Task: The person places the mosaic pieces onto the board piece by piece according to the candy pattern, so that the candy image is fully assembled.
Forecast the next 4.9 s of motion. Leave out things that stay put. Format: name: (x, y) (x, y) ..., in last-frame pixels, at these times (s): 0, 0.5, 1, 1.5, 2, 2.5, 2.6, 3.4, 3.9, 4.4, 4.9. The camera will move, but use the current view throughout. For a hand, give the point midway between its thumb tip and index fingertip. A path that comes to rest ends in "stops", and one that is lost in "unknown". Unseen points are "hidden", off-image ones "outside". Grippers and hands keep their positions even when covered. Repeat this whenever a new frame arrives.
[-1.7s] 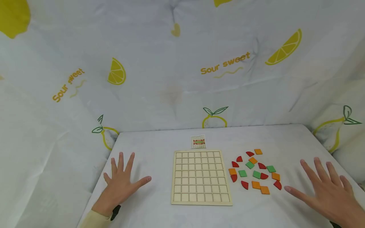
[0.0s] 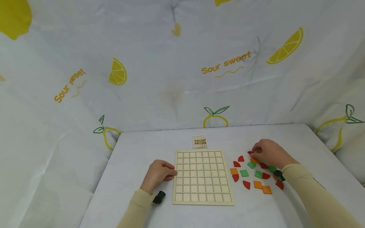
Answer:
red quarter-circle tile: (250, 153) (250, 152) (237, 155) (222, 164) stops
orange square tile: hidden hidden hidden hidden hidden hidden hidden hidden (260, 151) (260, 151) (248, 156)
right hand: (257, 156) (256, 155) (243, 159) (227, 167) (227, 169) (226, 169) (226, 169) (260, 156) (268, 156) (269, 154) (254, 160)

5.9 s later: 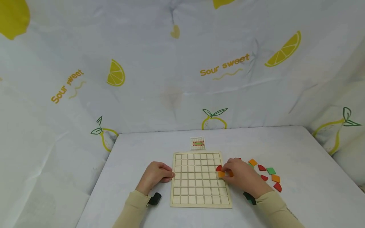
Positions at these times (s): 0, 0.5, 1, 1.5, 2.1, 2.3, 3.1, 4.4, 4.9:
right hand: (228, 177) (226, 178) (227, 178) (227, 178) (253, 180) (265, 181) (278, 186) (270, 182) (269, 183)

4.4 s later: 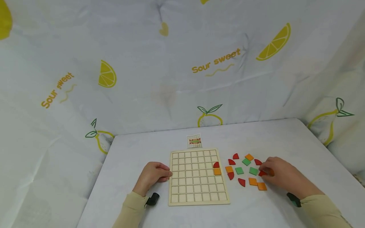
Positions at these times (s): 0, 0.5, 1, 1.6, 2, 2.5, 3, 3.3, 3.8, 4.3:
red quarter-circle tile: (262, 174) (260, 173) (234, 170) (220, 176) stops
right hand: (266, 176) (266, 177) (240, 175) (226, 180) (225, 181) (226, 180) (227, 178) (235, 171) (255, 162) (262, 164)

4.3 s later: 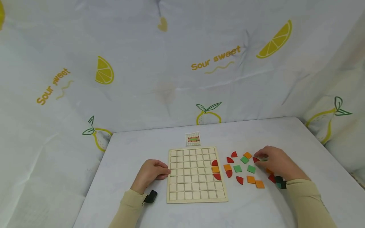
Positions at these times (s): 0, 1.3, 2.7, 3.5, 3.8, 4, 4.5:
red quarter-circle tile: (255, 160) (209, 161) (206, 163) stops
green square tile: (265, 163) (265, 163) (265, 163) (265, 163) (265, 163) (264, 163) (257, 161)
right hand: (260, 162) (212, 165) (211, 166) (259, 165) (274, 167) (273, 167) (266, 165)

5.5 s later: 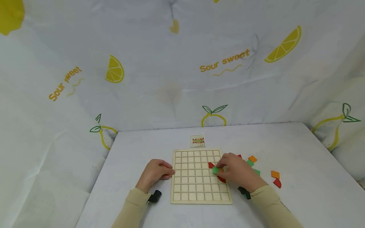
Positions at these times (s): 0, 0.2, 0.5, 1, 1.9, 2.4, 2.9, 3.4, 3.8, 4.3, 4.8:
red quarter-circle tile: (277, 183) (277, 183) (277, 183) (277, 183) (277, 183) (277, 183) (277, 183) (270, 181) (265, 179) (256, 174) (225, 172)
right hand: (221, 174) (220, 174) (219, 175) (220, 174) (229, 172) (266, 180) (284, 184) (276, 183) (271, 182) (260, 178) (229, 175)

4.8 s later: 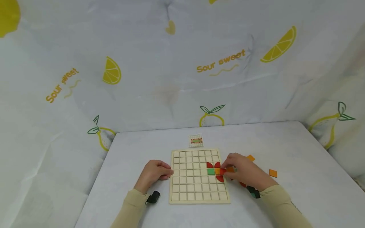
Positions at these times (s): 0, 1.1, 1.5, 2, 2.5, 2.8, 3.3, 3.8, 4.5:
red quarter-circle tile: (223, 172) (211, 179) stops
green square tile: (253, 171) (253, 171) (253, 171) (253, 171) (253, 172) (253, 171) (245, 168) (220, 164) (205, 170)
right hand: (227, 175) (217, 181) (218, 180) (245, 173) (261, 175) (260, 175) (252, 171) (227, 167) (211, 172)

